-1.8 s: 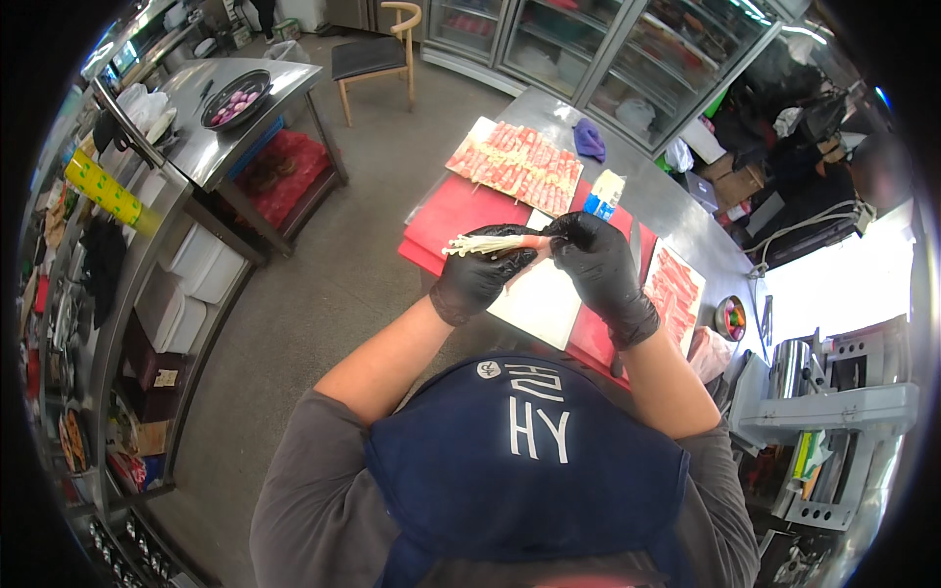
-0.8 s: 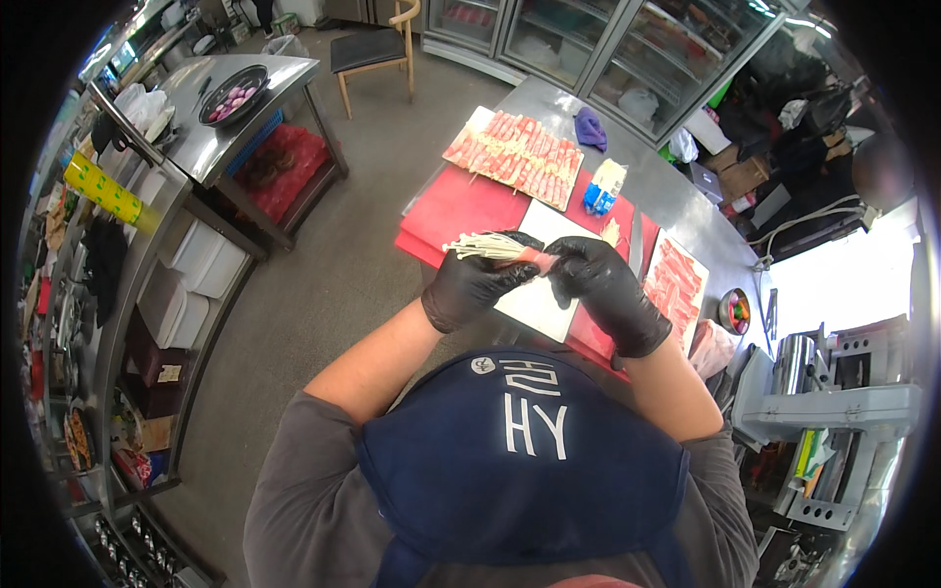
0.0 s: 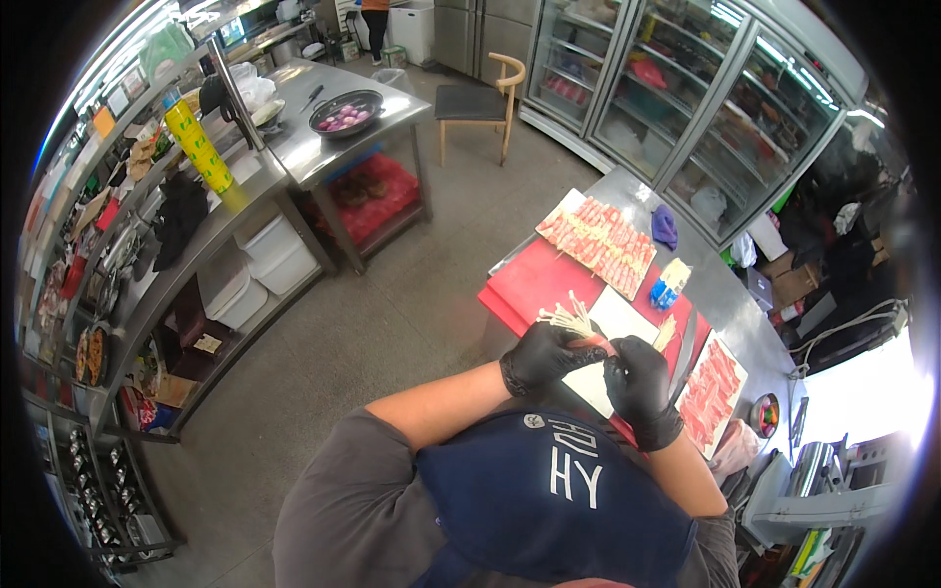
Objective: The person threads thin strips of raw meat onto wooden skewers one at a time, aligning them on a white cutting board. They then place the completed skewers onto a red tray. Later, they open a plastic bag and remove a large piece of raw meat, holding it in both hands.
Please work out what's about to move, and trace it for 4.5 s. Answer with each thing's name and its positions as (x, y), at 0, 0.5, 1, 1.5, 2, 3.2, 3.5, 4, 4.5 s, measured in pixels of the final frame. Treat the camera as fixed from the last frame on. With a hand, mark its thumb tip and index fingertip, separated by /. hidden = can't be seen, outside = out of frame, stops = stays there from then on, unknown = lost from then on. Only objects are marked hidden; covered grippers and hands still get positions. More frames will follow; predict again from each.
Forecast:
enoki mushroom bundle wrapped in a meat slice: (588, 335) (571, 329) (577, 337) (576, 328) (571, 339) (567, 334) (567, 340) (577, 355) (576, 346)
left hand: (602, 356)/(604, 349) (582, 350)/(586, 348) (588, 355)/(592, 350) (585, 340)/(585, 340) (584, 353)/(582, 353) (576, 343)/(575, 352) (579, 339)/(581, 351) (580, 358)/(581, 358) (576, 350)/(580, 356)
right hand: (608, 361)/(608, 350) (600, 359)/(592, 354) (590, 368)/(590, 360) (582, 357)/(589, 333) (590, 366)/(587, 377) (578, 357)/(581, 343) (585, 362)/(581, 336) (591, 360)/(583, 370) (585, 363)/(585, 348)

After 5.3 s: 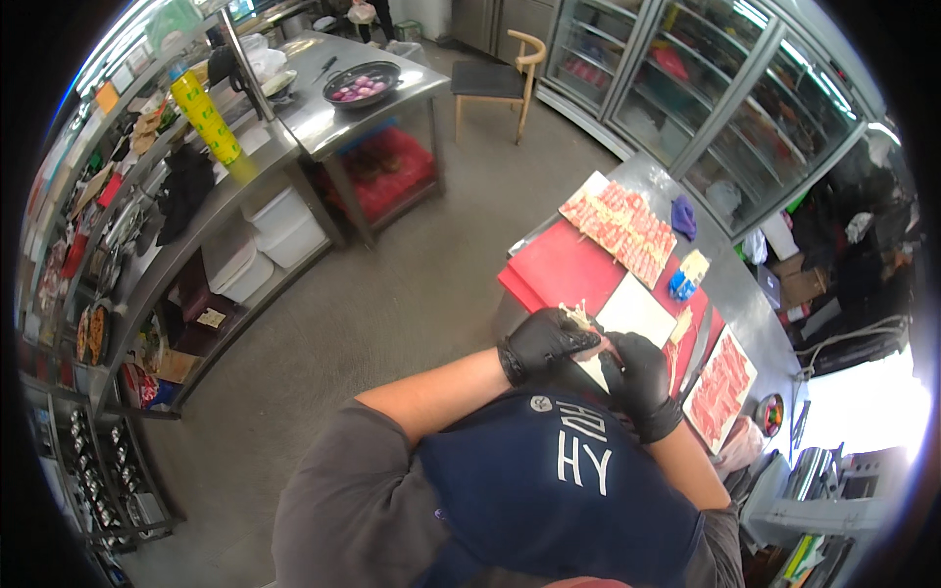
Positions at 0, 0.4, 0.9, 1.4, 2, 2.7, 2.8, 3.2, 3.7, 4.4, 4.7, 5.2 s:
enoki mushroom bundle wrapped in a meat slice: (594, 334) (594, 341) (592, 338) (582, 333) (567, 335) (551, 342) (553, 348) (533, 331) (610, 200) (616, 206) (616, 201) hidden
left hand: (596, 339)/(598, 343) (597, 350)/(600, 347) (595, 344)/(600, 344) (577, 334)/(581, 333) (560, 329)/(564, 332) (544, 340)/(546, 340) (540, 348)/(542, 348) (432, 385)/(433, 378) (306, 420)/(306, 423) (289, 385)/(287, 393) (282, 358)/(280, 368) (282, 279)/(281, 286)
right hand: (603, 357)/(604, 337) (609, 354)/(595, 355) (606, 353)/(598, 355) (590, 352)/(595, 331) (573, 350)/(580, 321) (571, 347)/(556, 340) (571, 348)/(557, 339) (548, 320)/(539, 321) (611, 202)/(609, 208) (616, 203)/(621, 206) (614, 184)/(626, 184) (498, 90)/(511, 92)

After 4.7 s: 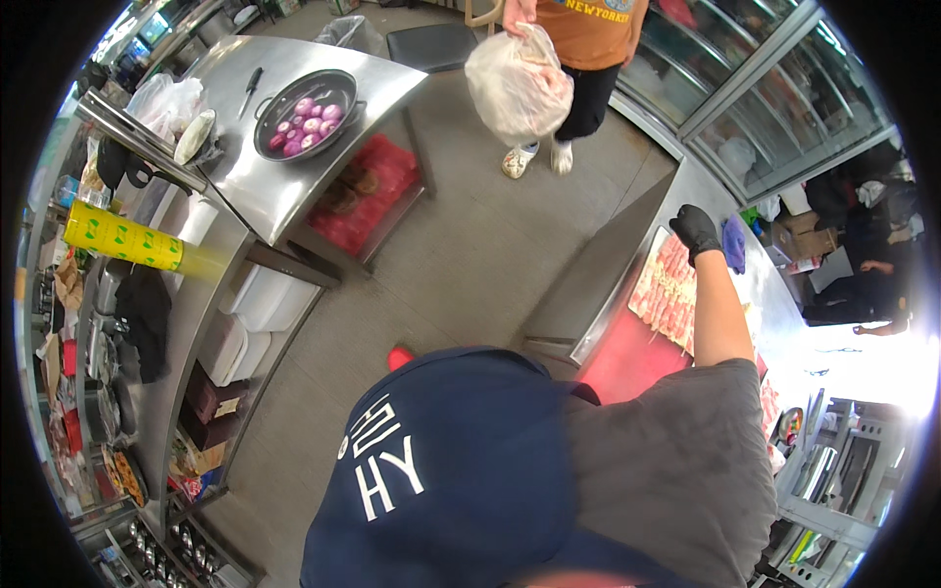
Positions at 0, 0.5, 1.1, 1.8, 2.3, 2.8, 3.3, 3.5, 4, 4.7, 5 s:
white plastic bag of raw meat: (519, 85) (481, 134) (467, 155) (282, 191) (179, 216) (179, 198) (207, 184) (211, 186) (206, 188) (190, 192) (191, 189)
large piece of raw meat: hidden hidden hidden hidden hidden (210, 191) (228, 175) (230, 178) (233, 174) (214, 177) (213, 173)
left hand: (333, 468)/(334, 475) (295, 380)/(295, 384) (336, 468)/(336, 477) (307, 408)/(308, 414) (231, 351)/(233, 350) (203, 235)/(202, 215) (237, 210)/(230, 192) (239, 212)/(233, 199) (237, 217)/(238, 209) (228, 239)/(231, 237) (231, 220)/(237, 209)
right hand: (668, 220)/(678, 215) (528, 118)/(542, 112) (498, 142)/(501, 143) (324, 89)/(337, 109) (204, 136)/(201, 146) (248, 235)/(238, 221) (249, 185)/(250, 157) (249, 193)/(253, 161) (246, 180)/(253, 153) (227, 185)/(239, 163) (224, 180)/(240, 159)

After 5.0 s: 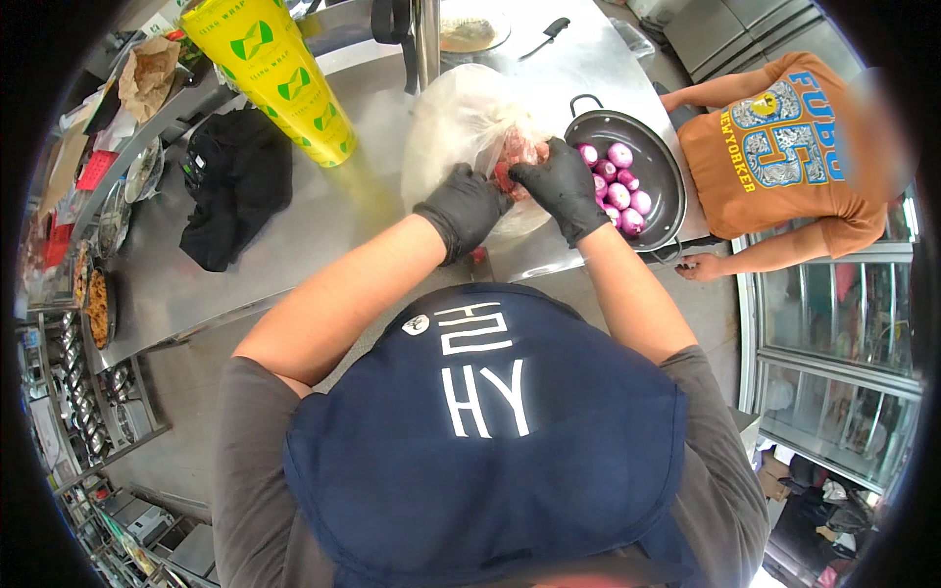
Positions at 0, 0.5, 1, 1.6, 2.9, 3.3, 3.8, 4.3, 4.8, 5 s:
white plastic bag of raw meat: (475, 144) (473, 150) (464, 149) (463, 145) (468, 144) (467, 153) (469, 143) (487, 137) (495, 135) (501, 134)
large piece of raw meat: (519, 156) (519, 164) (513, 178) (509, 190) (516, 176) (516, 176) (516, 176) (502, 185) (508, 182) (516, 176)
left hand: (483, 222)/(491, 206) (476, 249)/(471, 229) (473, 212)/(475, 185) (477, 222)/(477, 183) (469, 221)/(474, 185) (481, 251)/(482, 243) (476, 229)/(473, 205) (453, 157)/(403, 129) (454, 152)/(415, 120) (469, 159)/(432, 116)
right hand: (513, 168)/(539, 155) (520, 164)/(531, 152) (510, 186)/(534, 170) (490, 163)/(512, 156) (507, 143)/(520, 145) (504, 139)/(512, 140) (518, 137)/(523, 141) (510, 154)/(517, 152) (518, 142)/(521, 145) (521, 140)/(523, 143)

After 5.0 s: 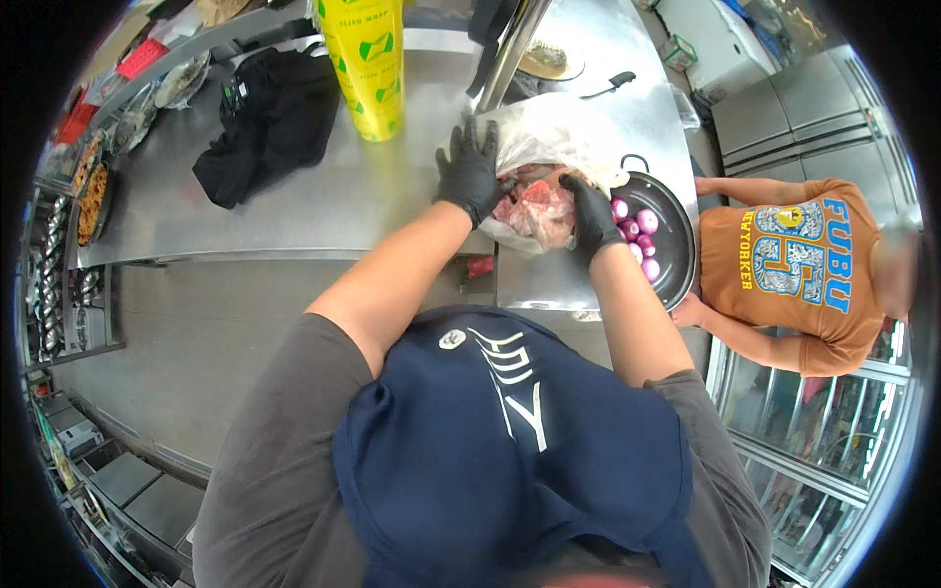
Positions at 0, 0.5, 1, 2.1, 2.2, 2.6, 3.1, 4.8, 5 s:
white plastic bag of raw meat: (545, 165) (530, 167) (547, 166) (555, 173) (552, 171) (554, 171) (557, 181) (527, 167) (524, 174)
large piece of raw meat: (545, 209) (536, 205) (534, 184) hidden hidden hidden hidden (520, 227) (527, 236)
left hand: (508, 179)/(488, 126) (497, 190)/(510, 169) (490, 144)/(464, 111) (513, 141)/(495, 108) (516, 153)/(474, 118) (510, 163)/(464, 135) (521, 166)/(480, 124) (481, 154)/(446, 129) (473, 156)/(444, 134)
right hand: (562, 176)/(561, 179) (551, 184)/(567, 193) (500, 208)/(507, 202) (514, 228)/(528, 216) (509, 218)/(523, 208) (503, 205)/(514, 200) (516, 222)/(529, 211) (503, 242)/(526, 212) (513, 259)/(535, 232)

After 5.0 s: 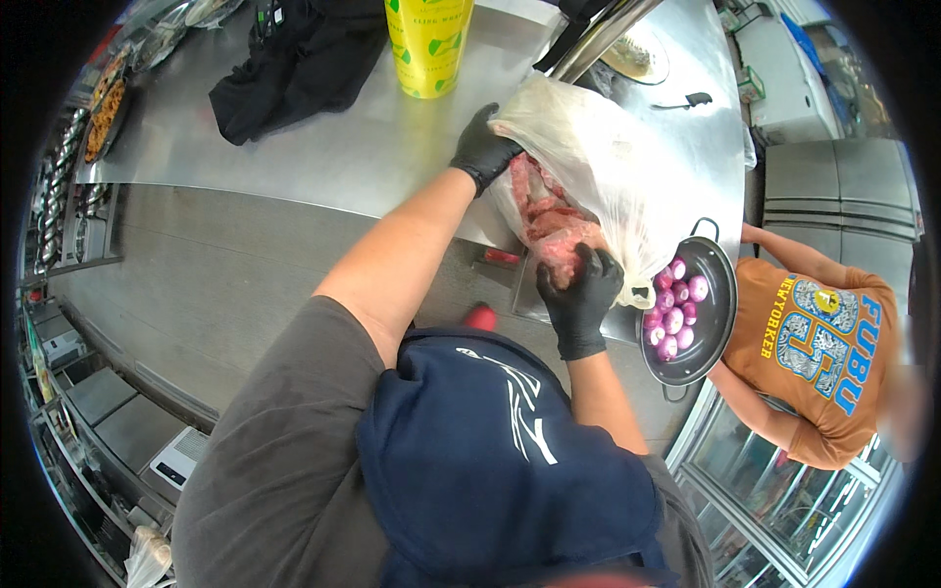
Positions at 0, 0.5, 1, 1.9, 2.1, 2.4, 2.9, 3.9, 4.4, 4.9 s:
white plastic bag of raw meat: (579, 176) (577, 174) (579, 172) (584, 176) (586, 175) (592, 176) (599, 167) (618, 145) (603, 147) (608, 162)
large piece of raw meat: (565, 245) (573, 256) (579, 256) (585, 251) (596, 254) (618, 253) (630, 255) (654, 258) (651, 257) (604, 244)
left hand: (526, 140)/(497, 106) (520, 132)/(502, 109) (506, 124)/(515, 128) (505, 129)/(505, 133) (506, 130)/(501, 135) (512, 139)/(510, 144) (541, 122)/(546, 127) (638, 200)/(621, 112) (642, 218)/(616, 138) (618, 167)/(582, 145)
right hand: (544, 268)/(576, 246) (556, 293)/(587, 277) (566, 296)/(596, 279) (589, 297)/(618, 275) (599, 263)/(620, 239) (527, 177)/(545, 159) (572, 154)/(575, 141) (642, 136)/(640, 121) (636, 112)/(622, 102) (605, 268)/(661, 219)

